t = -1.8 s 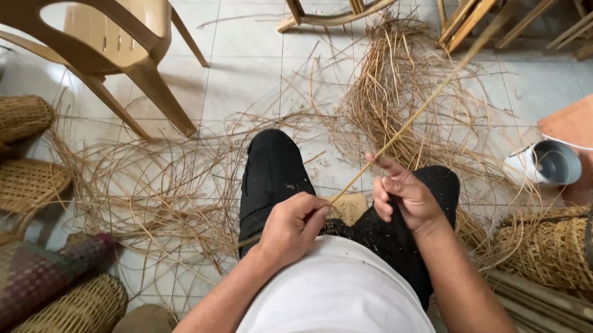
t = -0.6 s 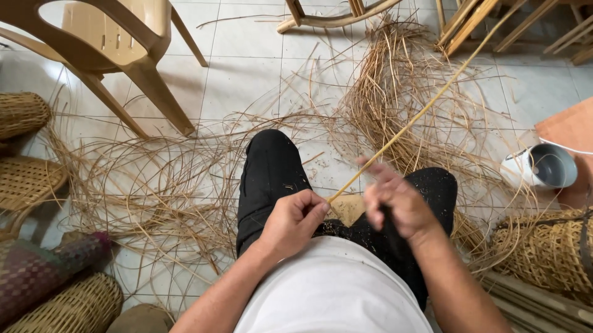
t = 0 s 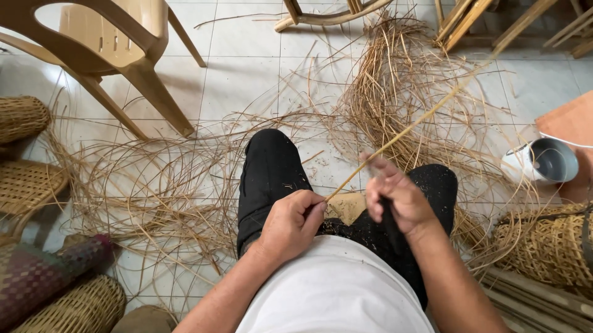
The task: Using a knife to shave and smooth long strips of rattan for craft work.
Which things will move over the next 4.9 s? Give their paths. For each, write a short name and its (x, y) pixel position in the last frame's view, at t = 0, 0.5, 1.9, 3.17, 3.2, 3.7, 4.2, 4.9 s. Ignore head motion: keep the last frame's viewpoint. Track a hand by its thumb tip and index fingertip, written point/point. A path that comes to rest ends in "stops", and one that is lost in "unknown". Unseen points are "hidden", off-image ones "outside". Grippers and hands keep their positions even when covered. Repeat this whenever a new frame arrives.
black-handled knife: (385, 203) (335, 205) (334, 196) (368, 203) (346, 196) (381, 195) (365, 180) (372, 215)
long rattan strip: (394, 140) (357, 151) (379, 154) (392, 140) (390, 141) (363, 158) (377, 147) (343, 177)
right hand: (374, 182)/(363, 153) (344, 218)/(331, 180) (342, 212)/(335, 173) (357, 192)/(341, 167) (349, 199)/(332, 174) (375, 180)/(362, 155) (368, 185)/(354, 162) (356, 191)/(338, 169)

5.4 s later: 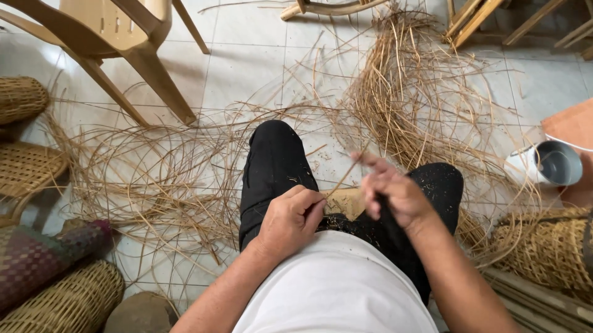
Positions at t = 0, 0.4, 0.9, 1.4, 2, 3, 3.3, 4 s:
black-handled knife: (383, 203) (349, 187) (369, 211) (361, 201) (324, 196) (359, 205) (361, 210) (375, 207)
long rattan strip: (347, 173) (354, 154) (263, 176) (342, 210) (242, 248) (171, 267) (155, 271) hidden
left hand: (322, 201)/(324, 200) (335, 212)/(340, 200) (347, 204)/(352, 199) (336, 221)/(344, 228) (347, 229)/(347, 226) (279, 237)/(270, 252) (232, 262)/(211, 275) (54, 167)/(59, 160)
right hand: (369, 179)/(353, 153) (356, 195)/(342, 181) (382, 223)/(361, 217) (371, 216)/(359, 186) (341, 226)/(330, 199) (361, 231)/(368, 195) (365, 238)/(364, 206) (370, 242)/(365, 203)

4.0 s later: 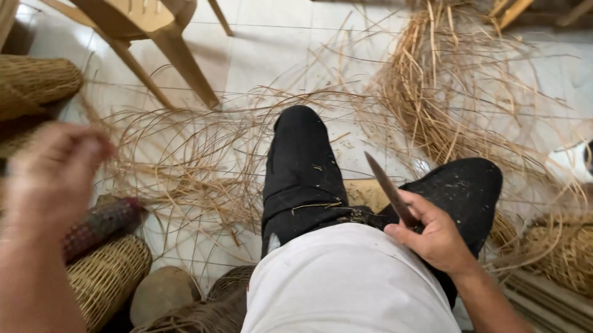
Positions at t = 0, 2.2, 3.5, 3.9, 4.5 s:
black-handled knife: (396, 199) (579, 198) (479, 195) (462, 208) (491, 223)
long rattan strip: hidden hidden (520, 166) (506, 181) (541, 191)
right hand: (389, 233)/(386, 194) (571, 146)/(580, 123) (470, 193)/(472, 191) (456, 189)/(458, 193) (518, 191)/(520, 202)

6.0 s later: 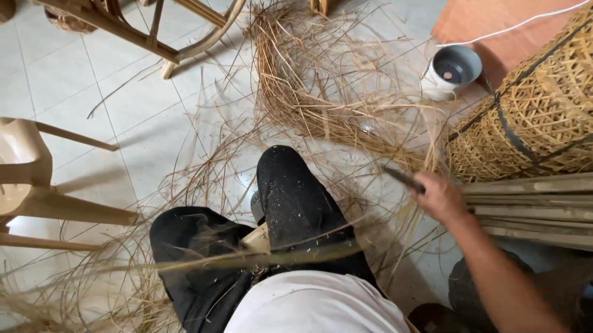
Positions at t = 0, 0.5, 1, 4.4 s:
black-handled knife: (410, 182) (483, 153) (282, 224) (363, 240)
long rattan strip: (259, 260) (257, 259) (252, 257) (268, 245)
right hand: (412, 191)/(415, 183) (476, 178)/(489, 134) (278, 261)/(249, 221) (351, 274)/(342, 279)

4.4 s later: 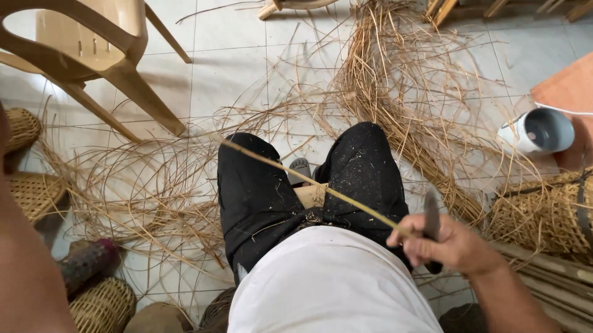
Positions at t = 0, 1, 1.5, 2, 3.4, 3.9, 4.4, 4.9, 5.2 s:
black-handled knife: (432, 222) (334, 227) (401, 210) (431, 225) (376, 163) (358, 176) (358, 186) (357, 186) (349, 198)
long rattan strip: (334, 192) (229, 224) (303, 231) (313, 212) (324, 205) (330, 190) (313, 219) (318, 208) (315, 226)
right hand: (407, 247)/(393, 249) (335, 242)/(351, 249) (395, 236)/(412, 242) (418, 251)/(428, 255) (354, 184)/(352, 169) (324, 196)/(327, 173) (325, 204)/(325, 193) (325, 198)/(321, 180) (321, 211)/(317, 177)

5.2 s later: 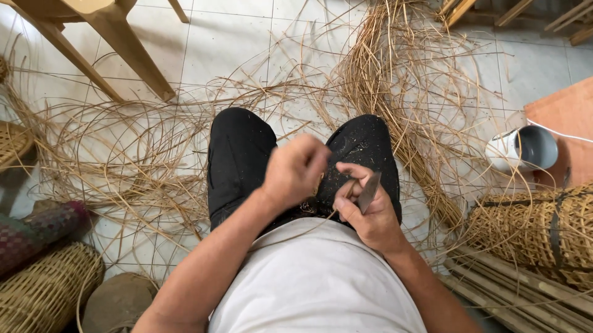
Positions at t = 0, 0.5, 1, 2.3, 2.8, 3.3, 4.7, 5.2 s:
black-handled knife: (368, 193) (362, 174) (389, 161) (393, 174) (383, 165) (316, 192) (313, 202) (315, 195)
long rattan strip: (329, 216) (346, 181) (339, 177) (342, 189) (335, 169) (347, 179) (340, 179) (345, 181)
left hand: (318, 146)/(319, 155) (335, 203)/(336, 194) (315, 200)/(329, 190) (321, 189)/(326, 185) (317, 187)/(323, 185) (315, 199)/(333, 196) (315, 208)/(333, 196) (321, 211)/(334, 209)
right hand: (337, 202)/(338, 168) (339, 186)/(346, 152) (361, 174)/(356, 159) (365, 197)/(354, 181) (382, 182)/(359, 159) (334, 212)/(333, 167) (329, 221)/(333, 165) (339, 208)/(345, 160)

